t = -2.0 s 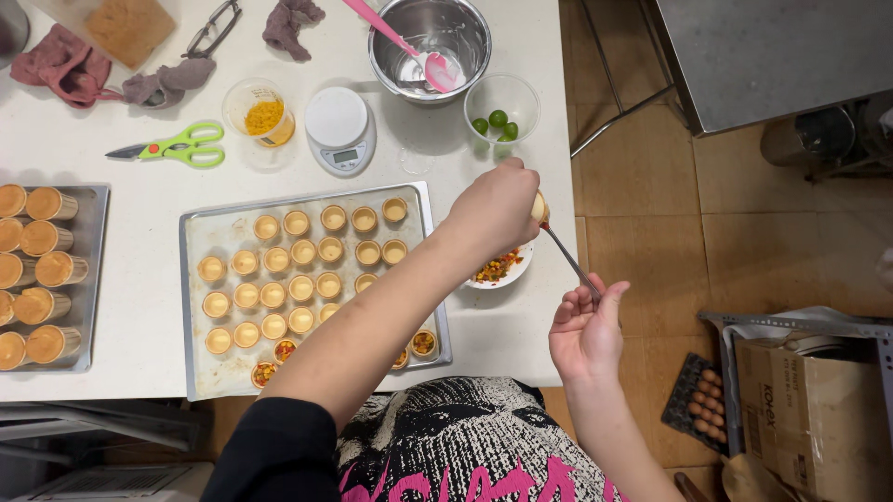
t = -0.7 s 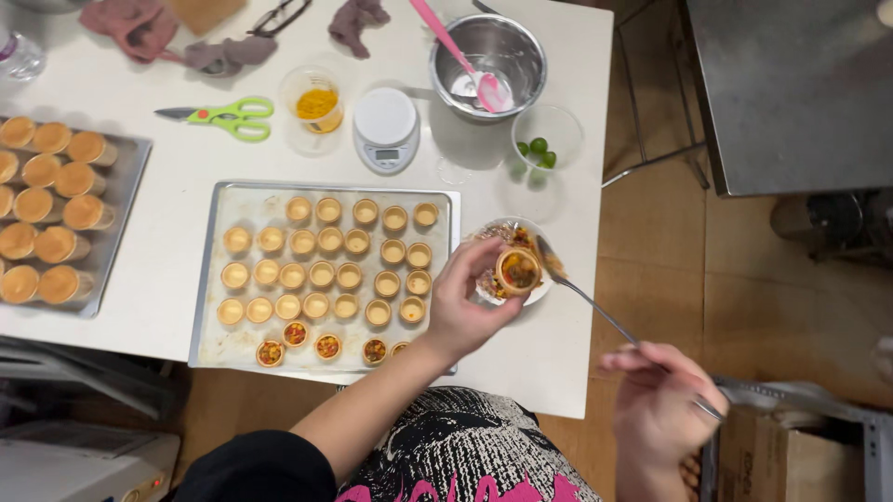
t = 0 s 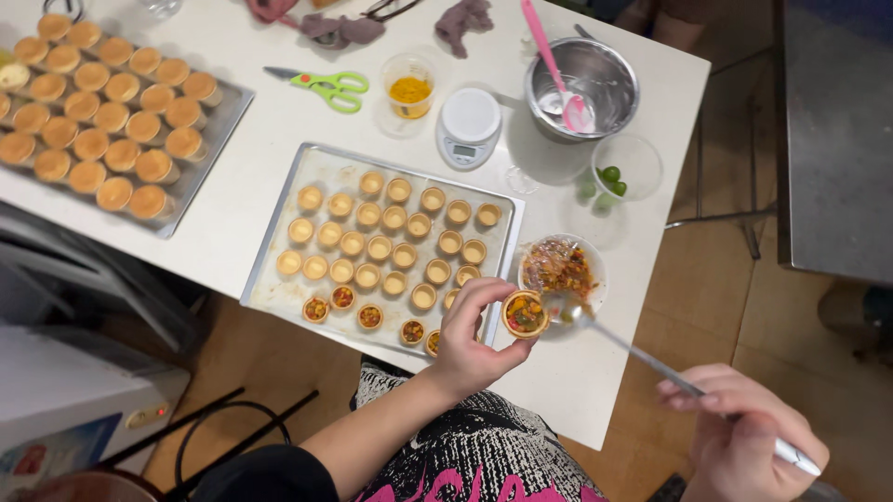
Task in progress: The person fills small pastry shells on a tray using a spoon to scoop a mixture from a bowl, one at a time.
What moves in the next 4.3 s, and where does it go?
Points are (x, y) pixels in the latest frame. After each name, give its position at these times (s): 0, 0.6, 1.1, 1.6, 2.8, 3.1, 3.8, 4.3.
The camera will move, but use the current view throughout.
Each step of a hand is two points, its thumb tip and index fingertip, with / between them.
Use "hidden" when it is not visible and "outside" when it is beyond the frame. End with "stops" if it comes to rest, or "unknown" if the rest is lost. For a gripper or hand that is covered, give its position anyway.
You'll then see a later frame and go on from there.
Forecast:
long metal spoon: (667, 372) (593, 362) (613, 365) (555, 353) (408, 344) (416, 340) (588, 372) (609, 330)
small pastry shell: (525, 314) (488, 330) (454, 319) (312, 291) (296, 283) (302, 291) stops
small pastry shell: (289, 262) (289, 262) (289, 262) (289, 262) (289, 262) (289, 262) (274, 239) (454, 311)
left hand: (531, 334)/(511, 289) (491, 347)/(473, 307) (463, 340)/(446, 300) (326, 300)/(299, 279) (301, 300)/(291, 266) (287, 265)/(294, 236) (284, 255)/(264, 222) (465, 324)/(448, 289)
right hand: (759, 422)/(706, 399) (678, 375)/(635, 382) (695, 379)/(654, 397) (629, 355)/(593, 377) (455, 357)/(430, 368) (448, 359)/(433, 354) (618, 405)/(606, 393) (638, 339)/(627, 335)

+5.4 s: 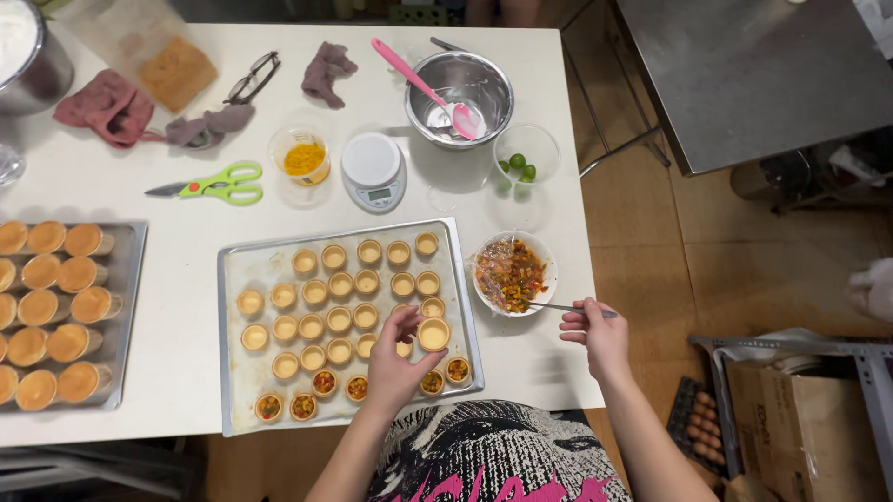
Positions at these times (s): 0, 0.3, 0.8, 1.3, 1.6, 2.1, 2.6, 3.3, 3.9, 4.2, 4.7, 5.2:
long metal spoon: (561, 307) (571, 309) (582, 297) (605, 314) (590, 324) (587, 335) (604, 350) (624, 326) (536, 354) (545, 354) stops
small pastry shell: (434, 335) (440, 320) (470, 304) (523, 302) (531, 316) (525, 322) (511, 324) (487, 312) (453, 327) (451, 328) (459, 328) (458, 329)
left hand: (445, 352)/(417, 310) (445, 334)/(422, 296) (474, 320)/(463, 290) (523, 321)/(516, 284) (532, 334)/(524, 296) (525, 341)/(520, 300) (513, 342)/(506, 303) (490, 335)/(483, 297) (457, 345)/(443, 310) (455, 348)/(441, 312) (462, 347)/(451, 313) (462, 348)/(451, 314)
right hand: (590, 300)/(575, 307) (603, 308)/(585, 313) (621, 300)/(602, 303) (664, 322)/(639, 321) (627, 345)/(620, 345) (614, 378)/(613, 365) (651, 382)/(644, 376) (684, 346)/(663, 349) (491, 364)/(487, 351) (485, 364)/(480, 356) (496, 361)/(496, 350) (489, 368)/(495, 363)

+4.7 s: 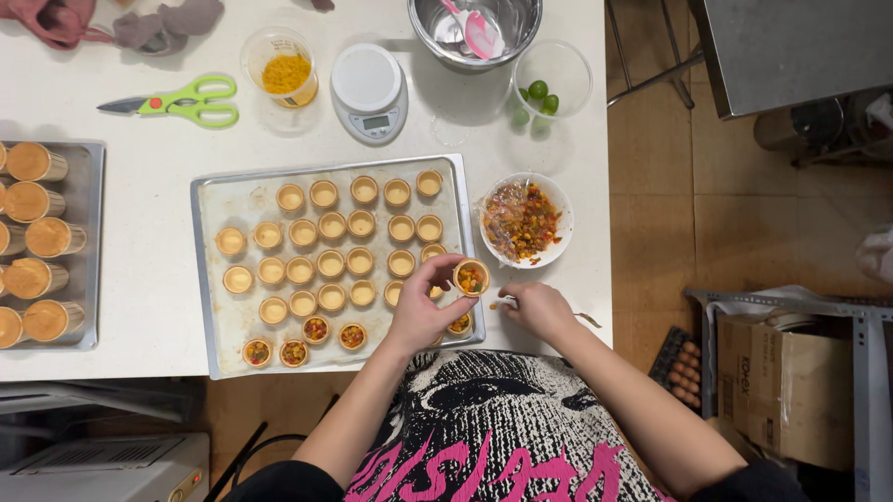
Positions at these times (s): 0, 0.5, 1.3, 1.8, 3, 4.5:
long metal spoon: (575, 314) (575, 314) hidden hidden (662, 303) (586, 212)
small pastry shell: (472, 278) (470, 278) (497, 290) (521, 295) (525, 300) (500, 270)
left hand: (474, 299)/(463, 261) (474, 299)/(464, 262) (496, 312)/(491, 270) (520, 317)/(520, 274) (529, 327)/(524, 278) (509, 292)/(487, 254)
right hand: (505, 307)/(505, 295) (496, 313)/(502, 307) (534, 303)/(538, 301) (562, 302)/(566, 301) (785, 283)/(727, 313) (635, 201)/(610, 210)

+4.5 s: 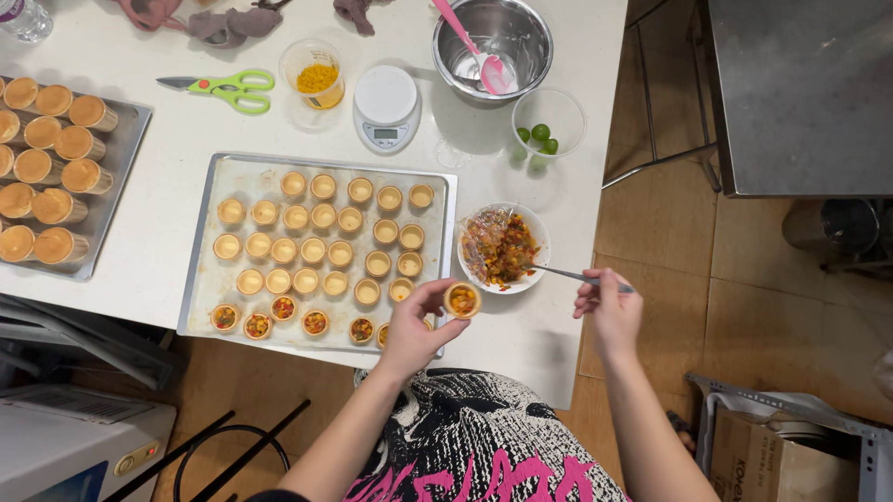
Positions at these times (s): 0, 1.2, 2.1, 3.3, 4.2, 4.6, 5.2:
long metal spoon: (565, 273) (582, 331) (619, 350) (635, 350) (618, 350) (656, 342) (633, 329)
small pastry shell: (462, 300) (515, 274) (523, 286) (518, 295) (524, 302) stops
left hand: (465, 323)/(454, 283) (513, 298)/(513, 254) (525, 309)/(523, 266) (520, 320)/(515, 275) (523, 327)/(522, 281) stops
right hand: (609, 271)/(586, 275) (607, 382)/(604, 361) (689, 413)/(657, 385) (722, 394)/(680, 381) (698, 382)/(660, 371) (746, 357)/(700, 362) (717, 334)/(679, 344)

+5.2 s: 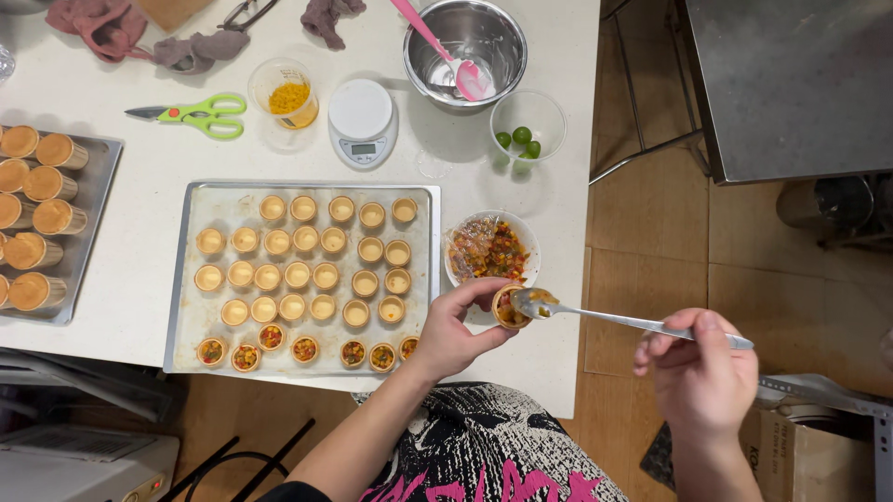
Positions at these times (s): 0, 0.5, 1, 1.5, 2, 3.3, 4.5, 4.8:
long metal spoon: (625, 321) (618, 323) (644, 325) (618, 339) (615, 317) (554, 296) (624, 347) (607, 348)
small pastry shell: (512, 308) (512, 305) (512, 300) (517, 299) (513, 299) (467, 280) (504, 299) (503, 301)
left hand: (512, 333)/(511, 288) (512, 332)/(512, 286) (512, 324)/(510, 279) (515, 321)/(510, 277) (512, 319)/(508, 276) (471, 300)/(460, 262) (506, 321)/(498, 276) (504, 325)/(499, 280)
right hand: (708, 320)/(671, 334) (702, 334)/(664, 342) (731, 345)/(690, 349) (682, 362)/(653, 358) (683, 315)/(652, 324) (573, 313)/(567, 311) (686, 377)/(659, 364) (671, 371)/(646, 361)

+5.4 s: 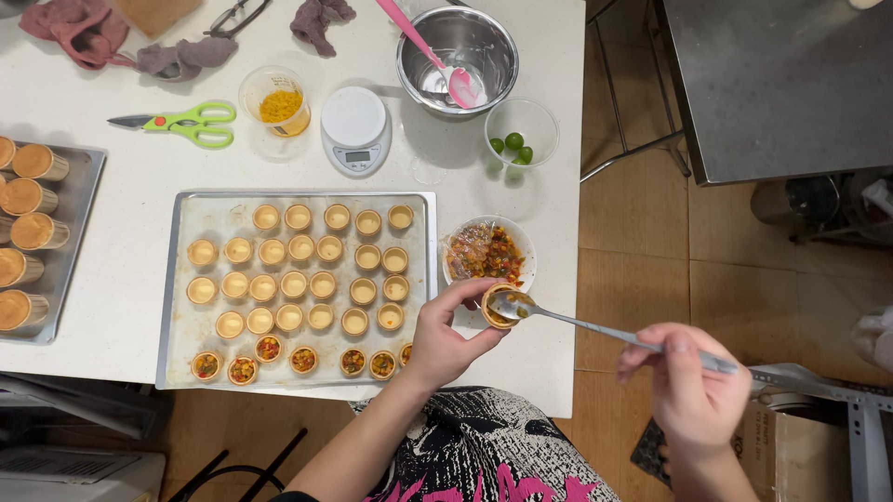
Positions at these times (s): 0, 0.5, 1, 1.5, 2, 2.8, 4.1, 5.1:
long metal spoon: (607, 332) (644, 321) (631, 337) (620, 324) (577, 339) (575, 342) (564, 292) (588, 345)
small pastry shell: (502, 307) (506, 309) (513, 322) (511, 294) (510, 281) (506, 287) (521, 248) (520, 276)
left hand: (505, 329)/(497, 285) (506, 333)/(499, 285) (511, 351)/(512, 298) (514, 317)/(504, 276) (515, 304)/(500, 265) (510, 307)/(497, 269) (529, 267)/(514, 243) (516, 302)/(513, 261)
right hand: (685, 345)/(650, 341) (737, 324)/(699, 332) (719, 346)/(683, 349) (699, 338)/(656, 352) (644, 399)/(605, 362) (626, 410)/(594, 369) (624, 314)/(586, 309) (637, 400)/(604, 367)

